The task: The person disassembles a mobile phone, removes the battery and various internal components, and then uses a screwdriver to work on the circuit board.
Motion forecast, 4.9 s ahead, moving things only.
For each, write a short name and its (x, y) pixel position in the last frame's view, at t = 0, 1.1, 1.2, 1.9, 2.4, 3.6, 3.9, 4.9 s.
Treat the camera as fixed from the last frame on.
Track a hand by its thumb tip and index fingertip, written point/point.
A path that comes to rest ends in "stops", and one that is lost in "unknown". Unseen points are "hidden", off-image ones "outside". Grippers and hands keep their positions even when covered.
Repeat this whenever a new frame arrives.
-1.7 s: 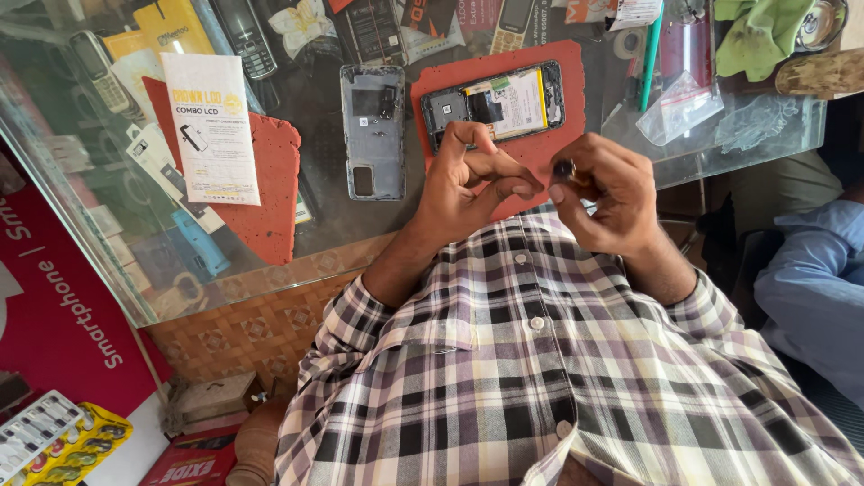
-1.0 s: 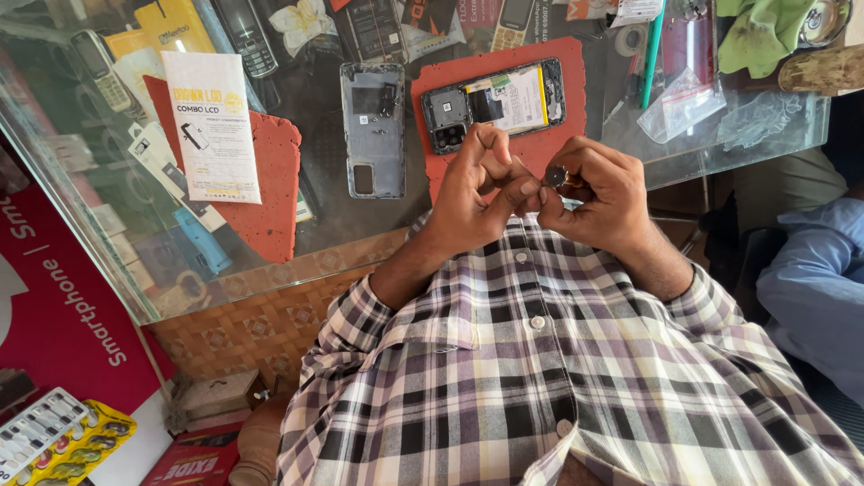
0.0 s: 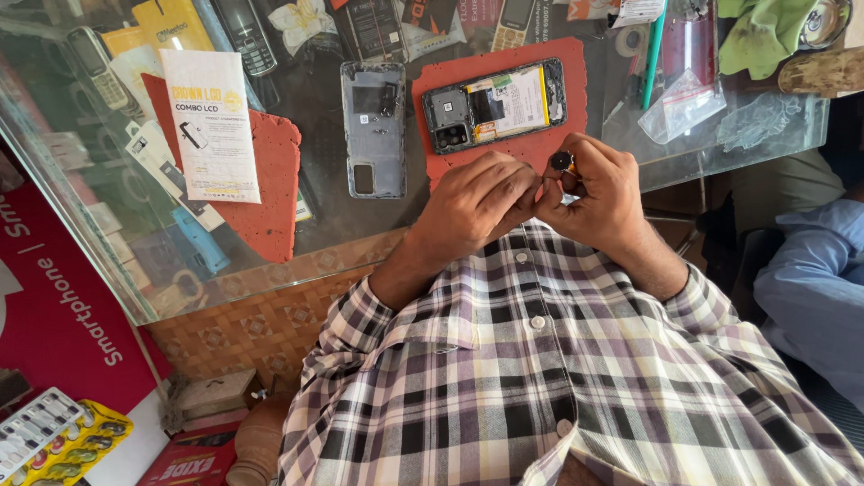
orange precision screwdriver: (567, 173) (567, 168) (568, 183) (560, 193) (550, 182) (585, 113) (583, 113) (577, 118)
left hand: (537, 199)/(535, 176) (480, 180)/(471, 175) (488, 183)/(477, 178) (500, 182)/(496, 179) (516, 164)/(512, 154) (532, 125)/(550, 117) (536, 125)/(548, 118) (539, 135)/(524, 84)
right hand: (551, 177)/(555, 163) (553, 172)/(608, 146) (541, 182)/(589, 157) (545, 209)/(534, 184) (536, 179)/(570, 178) (583, 122)/(618, 107) (580, 122)/(613, 107) (563, 119)/(607, 111)

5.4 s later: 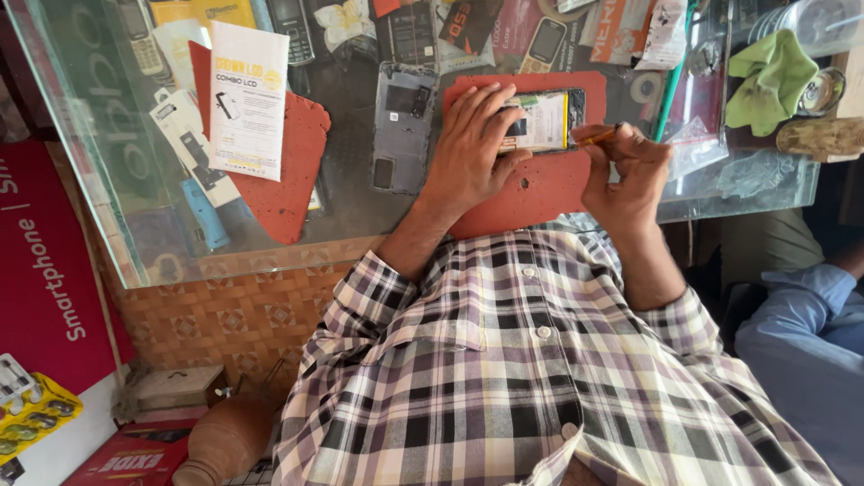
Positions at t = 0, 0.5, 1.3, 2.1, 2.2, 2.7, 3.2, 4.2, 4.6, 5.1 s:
orange precision screwdriver: (597, 138) (601, 136) (593, 144) (591, 147) (593, 146) (650, 151) (627, 198) (504, 123) (477, 125) (473, 129)
left hand: (530, 153)/(517, 111) (533, 149)/(516, 106) (392, 128)/(388, 119) (400, 130)/(392, 122) (396, 132)/(387, 130) (494, 173)/(472, 136) (559, 189)/(534, 142) (481, 131)/(449, 96) (448, 146)/(441, 103) (443, 146)/(436, 108)
right hand: (582, 146)/(624, 135) (590, 145)/(657, 132) (582, 152)/(618, 151) (581, 150)/(607, 144) (582, 152)/(609, 146) (626, 151)/(695, 164) (602, 195)/(675, 218) (502, 125)/(529, 117) (486, 128)/(487, 121) (473, 133)/(487, 121)

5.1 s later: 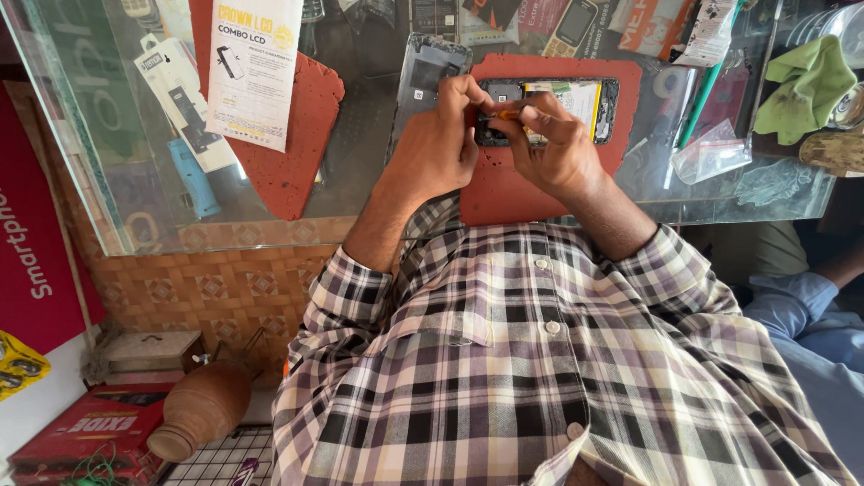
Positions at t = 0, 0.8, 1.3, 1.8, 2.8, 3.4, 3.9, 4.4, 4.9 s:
orange precision screwdriver: (506, 115) (509, 102) (515, 100) (508, 99) (574, 152) (580, 154) (570, 154) (560, 146) (586, 144)
left hand: (468, 130)/(468, 88) (428, 112)/(424, 108) (425, 104)/(421, 101) (431, 109)/(430, 102) (495, 155)/(462, 126) (434, 110)/(416, 99) (429, 115)/(404, 101) (418, 124)/(417, 114) (424, 147)/(419, 147)
right hand: (503, 119)/(527, 107) (493, 109)/(522, 86) (491, 108)/(526, 84) (493, 109)/(522, 85) (549, 158)/(624, 147) (553, 161)/(625, 150) (547, 164)/(614, 150) (538, 158)/(599, 139) (566, 154)/(635, 137)

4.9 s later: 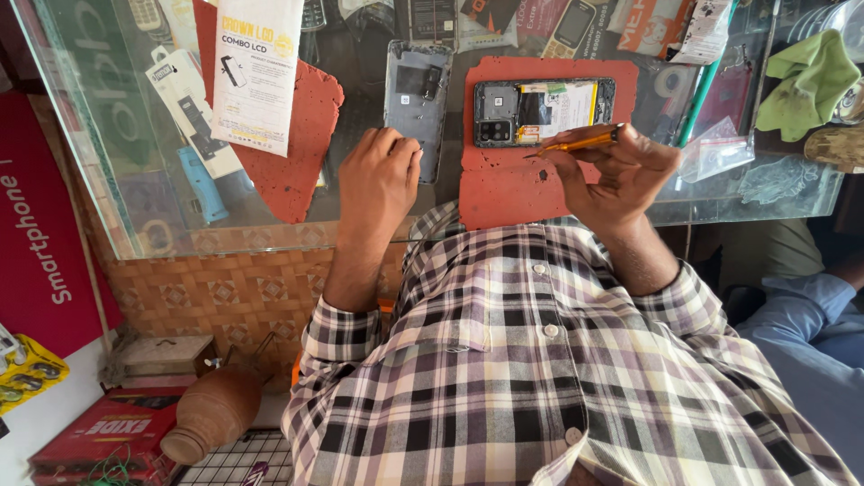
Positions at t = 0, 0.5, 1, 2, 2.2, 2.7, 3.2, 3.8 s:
orange precision screwdriver: (578, 143) (662, 148) (697, 151) (643, 203) (636, 201) (627, 198) (647, 200) (639, 190)
left hand: (419, 151)/(413, 151) (439, 152)/(428, 154) (432, 145)/(422, 145) (572, 182)/(557, 164) (570, 184)/(552, 167) (567, 180)/(536, 165) (571, 175)/(540, 145) (570, 174)/(544, 145)
right hand: (559, 154)/(625, 135) (636, 151)/(731, 147) (668, 150)/(768, 154) (605, 199)/(685, 222) (607, 193)/(686, 214) (598, 197)/(676, 206) (613, 192)/(695, 219) (613, 188)/(686, 201)

